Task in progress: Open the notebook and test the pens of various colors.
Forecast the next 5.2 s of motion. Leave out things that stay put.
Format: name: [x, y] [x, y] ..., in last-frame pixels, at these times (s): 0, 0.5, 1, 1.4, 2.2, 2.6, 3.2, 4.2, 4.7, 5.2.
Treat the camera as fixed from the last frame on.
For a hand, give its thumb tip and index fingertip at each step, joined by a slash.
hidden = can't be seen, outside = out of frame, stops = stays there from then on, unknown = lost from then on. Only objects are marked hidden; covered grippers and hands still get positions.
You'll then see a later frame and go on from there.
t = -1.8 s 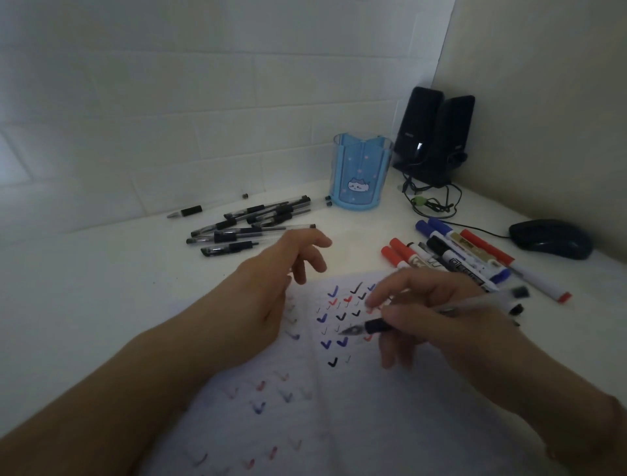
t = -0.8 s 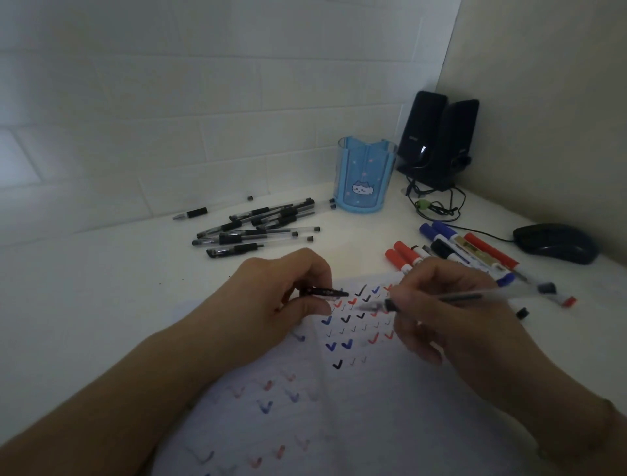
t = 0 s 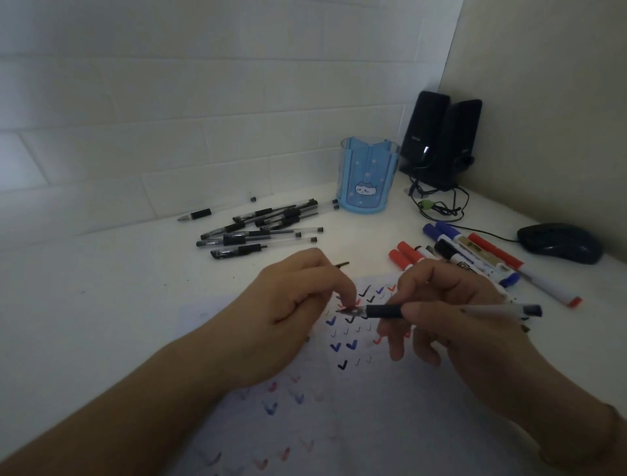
clear gel pen with black grip: [441, 311] [426, 303] [442, 259] [442, 262] [416, 277] [436, 245] [486, 285] hidden hidden hidden
clear gel pen with black grip: [264, 247] [264, 247] [264, 247] [264, 247] [264, 247] [264, 247] [252, 251] [426, 329] [441, 343] [467, 307]
left hand: [328, 281]/[361, 301] [347, 293]/[344, 295] [325, 270]/[333, 234] [339, 278]/[346, 268] [347, 292]/[360, 268] [382, 321]/[384, 272] [232, 249]/[235, 243] [371, 329]/[366, 339] [383, 351]/[329, 362] [301, 260]/[307, 278]
right hand: [399, 314]/[398, 306] [383, 298]/[388, 306] [455, 272]/[408, 254] [433, 266]/[406, 265] [410, 284]/[383, 278] [400, 271]/[370, 253] [466, 282]/[482, 279] [386, 325]/[385, 329] [393, 335]/[389, 332] [378, 315]/[411, 334]

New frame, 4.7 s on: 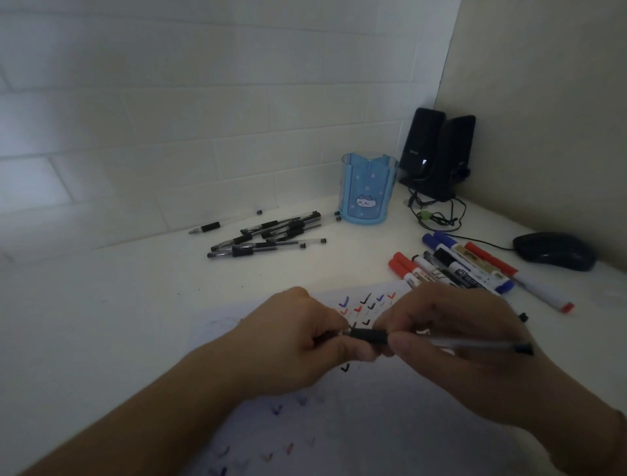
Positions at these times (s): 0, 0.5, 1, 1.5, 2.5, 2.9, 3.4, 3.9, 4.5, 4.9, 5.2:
clear gel pen with black grip: [429, 342] [454, 310] [439, 314] [452, 307] [411, 312] [553, 298] hidden hidden hidden hidden hidden
clear gel pen with black grip: [279, 244] [279, 244] [279, 244] [279, 244] [279, 244] hidden hidden hidden hidden [286, 244] [357, 235]
left hand: [381, 352]/[332, 362] [306, 270]/[312, 286] [341, 302]/[344, 296] [350, 306]/[353, 307] [355, 310]/[361, 312] [381, 375]/[362, 329] unknown
right hand: [389, 336]/[385, 333] [377, 319]/[408, 337] [380, 323]/[411, 336] [411, 306]/[400, 303] [370, 313]/[375, 308] [518, 276]/[517, 275] unknown

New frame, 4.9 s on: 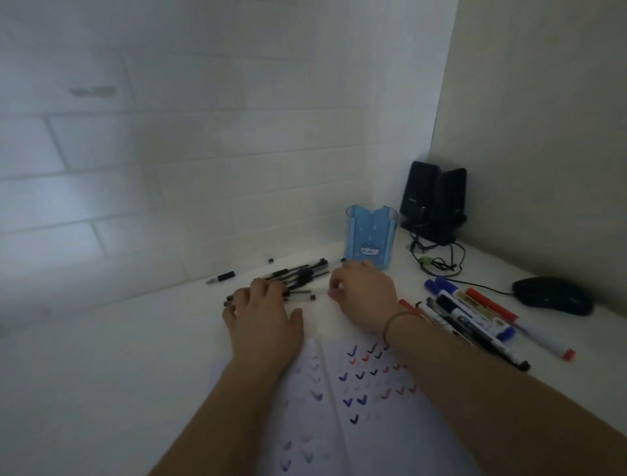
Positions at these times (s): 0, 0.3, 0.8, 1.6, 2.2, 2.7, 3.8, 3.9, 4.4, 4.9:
clear gel pen with black grip: [297, 292] [363, 288] [467, 355] [448, 377] [483, 351] [455, 353] hidden hidden hidden hidden
clear gel pen with black grip: [271, 301] [271, 301] [271, 301] [271, 301] [271, 301] [271, 301] [374, 297] [436, 331] [489, 350] [452, 367]
left hand: [297, 304]/[283, 284] [349, 295]/[337, 285] [421, 351]/[417, 349] [367, 324]/[365, 320] [382, 337]/[387, 331] [387, 343]/[395, 343] [358, 302]/[366, 300] [403, 328]/[404, 329] [358, 319]/[377, 310] [364, 327]/[367, 313]
right hand: [329, 283]/[333, 282] [405, 274]/[401, 279] [419, 330]/[422, 339] [386, 377]/[420, 393] [436, 332]/[424, 337] [426, 342]/[415, 347] [442, 333]/[432, 310] [429, 345]/[434, 337] [441, 332]/[420, 344] [396, 366]/[432, 386]

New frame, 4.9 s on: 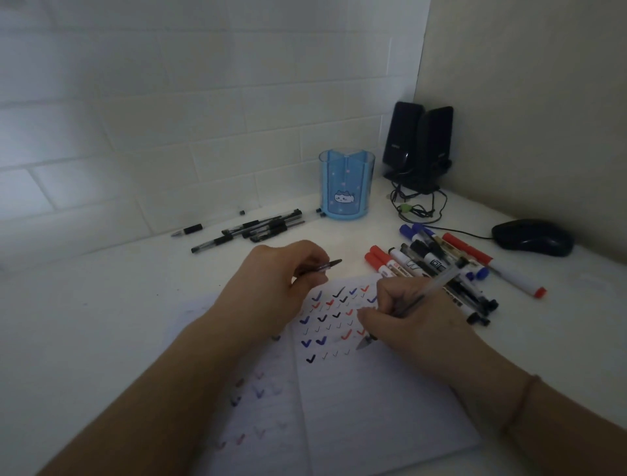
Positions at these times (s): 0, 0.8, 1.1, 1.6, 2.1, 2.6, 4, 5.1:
clear gel pen with black grip: [412, 305] [437, 276] [414, 283] [413, 278] [464, 215] [456, 265] hidden hidden
clear gel pen with black grip: [277, 230] [277, 230] [277, 230] [277, 230] [277, 230] [263, 232] [427, 293] [426, 297]
left hand: [325, 270]/[329, 256] [343, 285]/[346, 276] [355, 293]/[360, 283] [346, 284]/[356, 279] [290, 260]/[277, 228] [273, 255]/[266, 229] [379, 295]/[393, 291] [342, 308]/[353, 290]
right hand: [356, 307]/[391, 324] [396, 266]/[391, 270] [380, 280]/[379, 283] [378, 279]/[374, 281] [454, 227]/[467, 204] [439, 261]/[449, 254] [385, 267]/[399, 286] [369, 300]/[397, 316]

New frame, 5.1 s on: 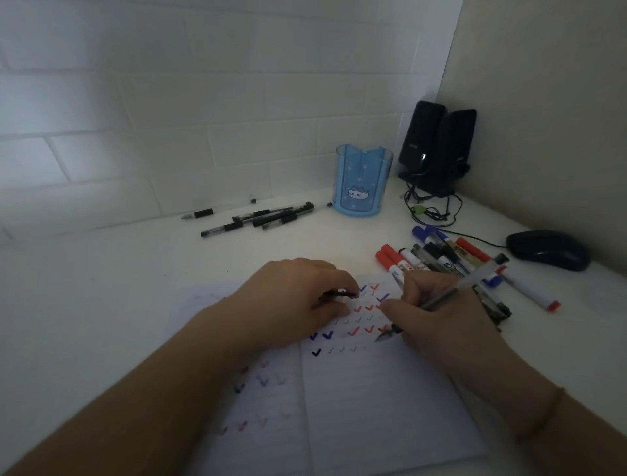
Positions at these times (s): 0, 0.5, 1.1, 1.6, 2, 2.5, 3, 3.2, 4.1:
clear gel pen with black grip: [443, 298] [436, 300] [453, 285] [436, 284] [464, 234] [466, 255] hidden hidden hidden
clear gel pen with black grip: [240, 225] [240, 225] [240, 225] [240, 225] [240, 225] [235, 218] [234, 211] [334, 179] [445, 295]
left hand: [350, 304]/[363, 286] [350, 300]/[362, 282] [354, 288]/[359, 270] [364, 277]/[376, 271] [398, 288]/[402, 244] [251, 241]/[243, 221] [194, 215]/[201, 223] [269, 192]/[282, 208] [404, 296]/[407, 301]
right hand: [379, 298]/[407, 317] [384, 305]/[412, 318] [405, 276]/[404, 276] [393, 282]/[387, 285] [412, 255]/[404, 250] [452, 265]/[469, 257] [463, 257]/[470, 249] [429, 253]/[429, 242] [406, 261]/[413, 294]

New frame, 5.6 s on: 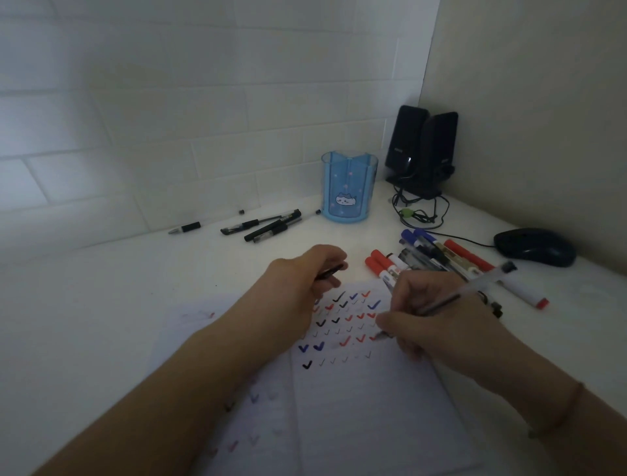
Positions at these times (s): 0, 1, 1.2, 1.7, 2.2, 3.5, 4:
clear gel pen with black grip: [444, 302] [450, 280] [450, 279] [427, 272] [478, 221] hidden hidden
clear gel pen with black grip: [287, 226] [287, 226] [287, 226] [287, 226] [287, 226] [283, 231] [434, 288]
left hand: [322, 274]/[348, 252] [323, 270]/[343, 263] [333, 273]/[350, 264] [344, 268]/[356, 256] [362, 275]/[355, 236] [244, 238]/[254, 237] [382, 292]/[377, 302]
right hand: [372, 311]/[393, 320] [396, 273]/[388, 276] [407, 275]/[403, 272] [399, 272]/[392, 271] [449, 230]/[431, 243] [411, 267]/[409, 262] [381, 284]/[391, 292]

